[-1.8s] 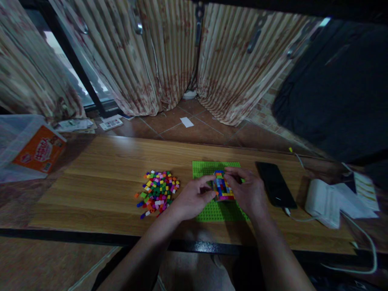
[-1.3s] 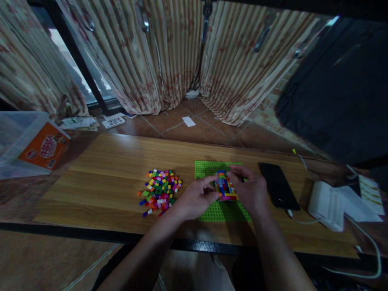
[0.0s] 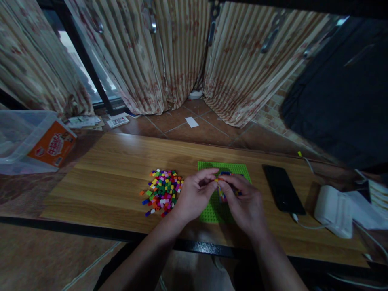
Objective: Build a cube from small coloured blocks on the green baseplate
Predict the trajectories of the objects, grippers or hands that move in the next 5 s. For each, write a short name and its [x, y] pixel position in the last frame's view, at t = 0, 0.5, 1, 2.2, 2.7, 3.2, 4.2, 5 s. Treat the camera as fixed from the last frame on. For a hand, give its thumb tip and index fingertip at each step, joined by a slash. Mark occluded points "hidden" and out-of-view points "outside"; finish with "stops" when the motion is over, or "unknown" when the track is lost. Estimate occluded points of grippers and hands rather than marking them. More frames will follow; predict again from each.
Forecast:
small yellow block: [216, 180] [217, 180] [216, 182] [218, 182] [222, 181] [227, 180] [225, 180] hidden
small orange block: [219, 179] [234, 173] [230, 179] hidden hidden hidden hidden hidden
left hand: [219, 185]/[221, 172] [218, 182]/[220, 177] [215, 184]/[218, 182] [216, 185]/[220, 184] [218, 182]/[223, 182] [223, 181]/[229, 181] [221, 183]/[228, 182] [166, 177]/[171, 176]
right hand: [221, 183]/[216, 181] [237, 177]/[231, 175] [233, 179]/[231, 181] [232, 175]/[232, 170] [231, 174]/[231, 169] [232, 175]/[233, 169] [227, 176]/[230, 172] [228, 176]/[229, 174]

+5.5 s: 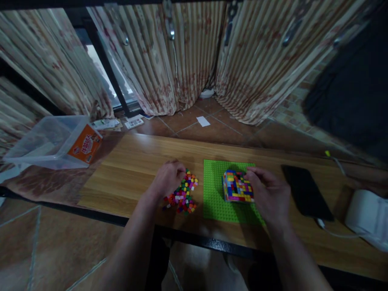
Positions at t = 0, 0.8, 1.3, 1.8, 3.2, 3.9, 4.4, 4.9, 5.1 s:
small orange block: hidden hidden [233, 175] [241, 173] [237, 177] [236, 176] hidden hidden hidden
small pale pink block: hidden hidden hidden hidden hidden hidden [224, 176] [239, 171] [239, 169]
left hand: [181, 173]/[186, 176] [195, 168]/[194, 171] [231, 180]/[232, 178] [226, 177]/[228, 176] [224, 181]/[229, 180] [224, 182]/[230, 182] [224, 177]/[226, 173] [224, 177]/[226, 169] [224, 178]/[226, 169]
right hand: [249, 172]/[245, 170] [255, 173]/[249, 170] [236, 179]/[229, 175] [246, 176]/[238, 173] [242, 178]/[238, 172] [238, 176]/[235, 170] [243, 175]/[238, 171] [244, 172]/[240, 171] [243, 169]/[239, 169]

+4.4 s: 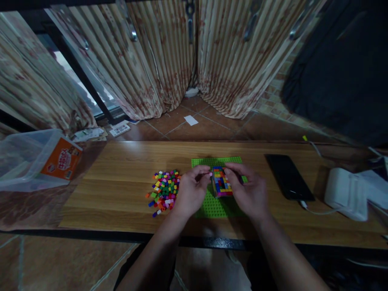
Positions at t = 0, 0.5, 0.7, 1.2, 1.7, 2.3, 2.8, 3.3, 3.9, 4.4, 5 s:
small pale pink block: [210, 174] [224, 167] [225, 165] hidden hidden hidden hidden hidden hidden hidden hidden
small yellow block: hidden hidden hidden hidden hidden hidden hidden hidden [190, 176] [211, 172] [209, 174]
small pink block: hidden hidden hidden hidden hidden hidden hidden hidden [191, 180] [209, 178] hidden
left hand: [210, 175]/[212, 170] [211, 175]/[212, 167] [211, 176]/[212, 167] [213, 179]/[215, 167] [213, 180]/[214, 166] [176, 178]/[185, 174] [180, 186]/[189, 185] [179, 191]/[187, 186] [192, 183]/[195, 179] [211, 176]/[213, 172] [212, 177]/[214, 176]
right hand: [227, 170]/[223, 167] [228, 167]/[224, 167] [228, 164]/[224, 165] [224, 167]/[219, 168] [222, 167]/[218, 170] [231, 168]/[227, 166] [232, 169]/[228, 168] [232, 168]/[228, 168] [239, 164]/[233, 162] [217, 176]/[209, 172] [212, 178]/[206, 175]

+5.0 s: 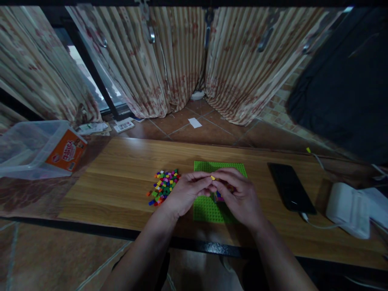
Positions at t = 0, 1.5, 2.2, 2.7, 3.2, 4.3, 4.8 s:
small yellow block: [213, 178] [227, 176] hidden hidden hidden hidden hidden
small pink block: hidden hidden [205, 177] [203, 179] [225, 173] [227, 175] hidden
left hand: [216, 181]/[217, 180] [211, 183]/[214, 179] [209, 181]/[211, 171] [210, 185]/[212, 170] [210, 183]/[210, 171] [208, 181]/[209, 177] [207, 176]/[208, 176]
right hand: [215, 182]/[209, 178] [229, 171]/[223, 174] [220, 179]/[212, 176] [208, 181]/[202, 178] [230, 171]/[227, 171] [229, 172]/[227, 164] [229, 173]/[228, 162]

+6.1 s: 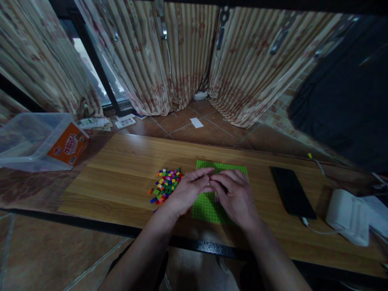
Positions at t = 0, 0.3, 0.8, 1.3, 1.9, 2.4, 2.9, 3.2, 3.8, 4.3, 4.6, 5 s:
small magenta block: hidden hidden hidden hidden hidden hidden hidden hidden hidden hidden [190, 201] [192, 187]
left hand: [214, 177]/[216, 172] [213, 175]/[215, 173] [211, 177]/[213, 175] [210, 178]/[212, 176] [211, 180]/[212, 177] [173, 165]/[176, 162] [172, 171]/[179, 171] [173, 173]/[181, 174] [183, 171]/[188, 169] [181, 171]/[186, 169] [181, 171]/[186, 169] [188, 173]/[193, 172]
right hand: [212, 182]/[209, 181] [228, 176]/[225, 177] [232, 177]/[230, 176] [231, 176]/[229, 176] [226, 176]/[229, 171] [234, 172]/[238, 169] [191, 192]/[181, 191] [187, 190]/[179, 191] [192, 183]/[186, 185] [193, 192]/[185, 193] [192, 203]/[186, 203] [196, 190]/[190, 189]

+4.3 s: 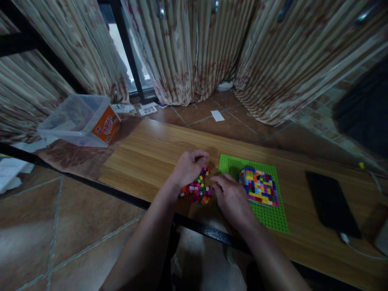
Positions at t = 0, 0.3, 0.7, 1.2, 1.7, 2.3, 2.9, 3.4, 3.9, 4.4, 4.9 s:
small magenta block: hidden [211, 191] [220, 177] [241, 169] [246, 172] [270, 174] [258, 172] hidden hidden hidden hidden
left hand: [206, 160]/[211, 159] [206, 160]/[211, 159] [215, 163]/[219, 163] [243, 170]/[238, 176] [247, 174]/[246, 180] [237, 165]/[231, 176] [238, 168]/[232, 178] [236, 168]/[231, 178] [237, 169]/[232, 179] [239, 170]/[235, 179] [251, 173]/[249, 181]
right hand: [216, 183]/[207, 183] [214, 193]/[207, 192] [224, 181]/[218, 179] [242, 176]/[238, 170] [248, 174]/[244, 172] [272, 175]/[268, 173] [261, 173]/[256, 174] [274, 170]/[270, 170] [259, 168]/[253, 170] [268, 166]/[261, 167] [247, 175]/[242, 173]

